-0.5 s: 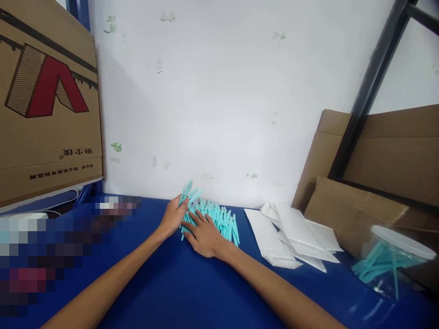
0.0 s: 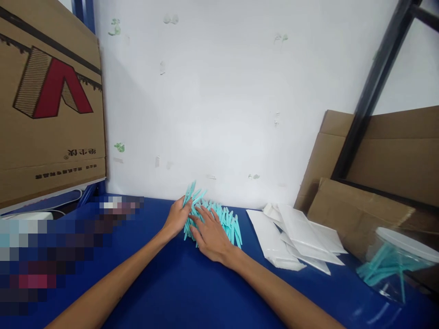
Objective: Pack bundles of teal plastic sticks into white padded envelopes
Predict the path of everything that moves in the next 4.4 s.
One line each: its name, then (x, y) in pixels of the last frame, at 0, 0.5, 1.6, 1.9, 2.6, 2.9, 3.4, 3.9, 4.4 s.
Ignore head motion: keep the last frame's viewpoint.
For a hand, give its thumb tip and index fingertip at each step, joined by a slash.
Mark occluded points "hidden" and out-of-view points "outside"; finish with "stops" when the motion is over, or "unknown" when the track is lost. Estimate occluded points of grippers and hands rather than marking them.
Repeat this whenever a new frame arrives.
bundle of teal plastic sticks: (187, 202) (204, 223) (225, 221) (223, 222) (222, 219) (213, 218) (205, 225) (212, 243) (207, 243)
left hand: (195, 199)/(194, 203) (207, 212)/(210, 228) unknown
right hand: (192, 227)/(187, 216) (209, 205)/(209, 217) (235, 199)/(230, 206) (234, 198)/(229, 207) (220, 200)/(217, 209) (209, 208)/(205, 214) (198, 220)/(199, 238) (192, 239)/(211, 237) (192, 233)/(201, 242)

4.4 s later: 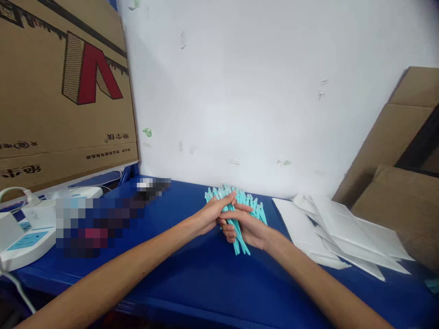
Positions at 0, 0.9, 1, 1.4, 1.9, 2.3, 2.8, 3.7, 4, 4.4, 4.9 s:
bundle of teal plastic sticks: (233, 226) (222, 203) (223, 202) (240, 203) (242, 203) (256, 199) (256, 199) (249, 208) (245, 214) (261, 204) (269, 194)
clear plastic caps: hidden hidden hidden hidden hidden (217, 192) (237, 230) (239, 244) stops
left hand: (237, 193)/(239, 211) (226, 183)/(229, 192) (226, 183)/(226, 190) (238, 199)/(236, 198) (239, 201)/(237, 203) (224, 187)/(222, 191) (246, 235)/(246, 240) (240, 201)/(241, 194) (239, 205)/(242, 205) (227, 189)/(226, 190) (246, 233)/(246, 238)
right hand: (218, 214)/(227, 224) (224, 199)/(223, 215) (229, 196)/(228, 212) (249, 205)/(252, 222) (250, 203)/(255, 220) (265, 198)/(272, 214) (264, 199)/(271, 216) (258, 206)/(266, 227) (252, 211)/(261, 231) (268, 201)/(277, 219) (274, 194)/(283, 211)

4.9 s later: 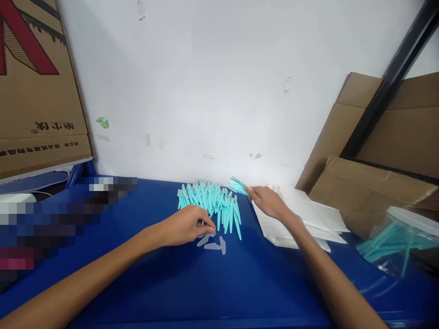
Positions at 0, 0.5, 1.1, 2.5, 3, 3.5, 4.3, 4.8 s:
bundle of teal plastic sticks: (241, 188) (228, 188) (202, 199) (147, 212) (146, 212) (151, 210) stops
small bunch of teal plastic sticks: hidden hidden hidden hidden (245, 219) (241, 204) (214, 201) (214, 204)
left hand: (217, 230)/(218, 235) (218, 212)/(221, 214) (206, 187)/(211, 201) (168, 204)/(163, 201) (163, 209)/(157, 204) (168, 179)/(164, 184) (203, 191)/(210, 197) (207, 192)/(209, 203)
right hand: (246, 187)/(254, 203) (236, 186)/(238, 205) (208, 206)/(199, 220) unknown

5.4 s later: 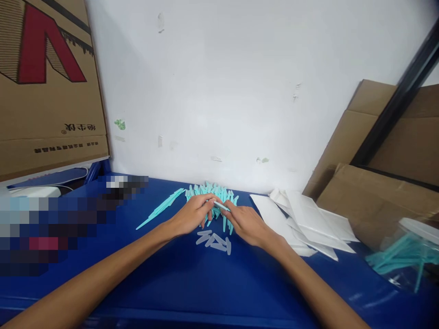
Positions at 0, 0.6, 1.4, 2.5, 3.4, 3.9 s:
small bunch of teal plastic sticks: (222, 207) (221, 205) (221, 204) (225, 206) (247, 194) (243, 195)
left hand: (218, 200)/(222, 207) (224, 205)/(222, 204) (222, 205)/(221, 204) (221, 206)/(224, 210) (199, 185)/(199, 187) unknown
right hand: (225, 212)/(224, 211) (224, 211)/(224, 212) (225, 210)/(226, 214) (230, 205)/(235, 212) (250, 195)/(251, 199) (248, 196)/(250, 200)

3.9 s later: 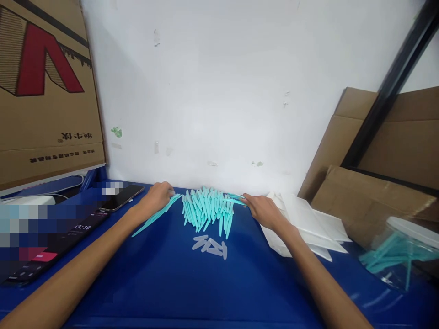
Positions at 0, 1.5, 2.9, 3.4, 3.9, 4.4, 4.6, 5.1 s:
small bunch of teal plastic sticks: (239, 199) (230, 204) (235, 200) (221, 205) (213, 214) (209, 208) (204, 206) (158, 186)
right hand: (243, 200)/(246, 204) (236, 206)/(238, 208) (240, 201)/(242, 206) (228, 201)/(227, 211) (216, 217)/(212, 227) (218, 209)/(213, 221) (217, 211)/(209, 223) (236, 197)/(233, 208)

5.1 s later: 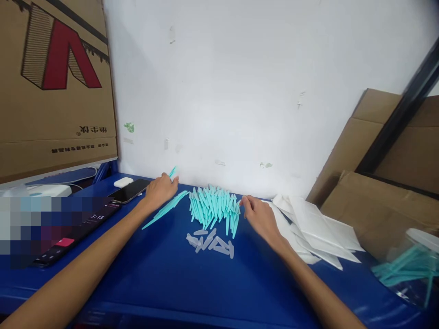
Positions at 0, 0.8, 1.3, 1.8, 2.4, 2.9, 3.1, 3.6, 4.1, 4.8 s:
small bunch of teal plastic sticks: (167, 182) (172, 200) hidden hidden hidden hidden hidden hidden hidden hidden
teal plastic stick: hidden (235, 224) (246, 224) (248, 219) (252, 208) (251, 230) (251, 236) stops
few teal plastic sticks: hidden hidden hidden hidden hidden hidden hidden (235, 210) (241, 213) (245, 206)
left hand: (176, 178)/(167, 182) (181, 203)/(169, 198) (179, 190)/(171, 189) (181, 190)/(173, 189) (188, 185)/(184, 190) (190, 187)/(187, 193) stops
right hand: (244, 197)/(241, 208) (233, 214)/(242, 222) (243, 219)/(250, 223) (245, 219)/(248, 220) (253, 213)/(255, 216) (243, 204)/(250, 217) (236, 197)/(246, 211) (224, 205)/(237, 211) (232, 213)/(239, 217) (249, 213)/(259, 224)

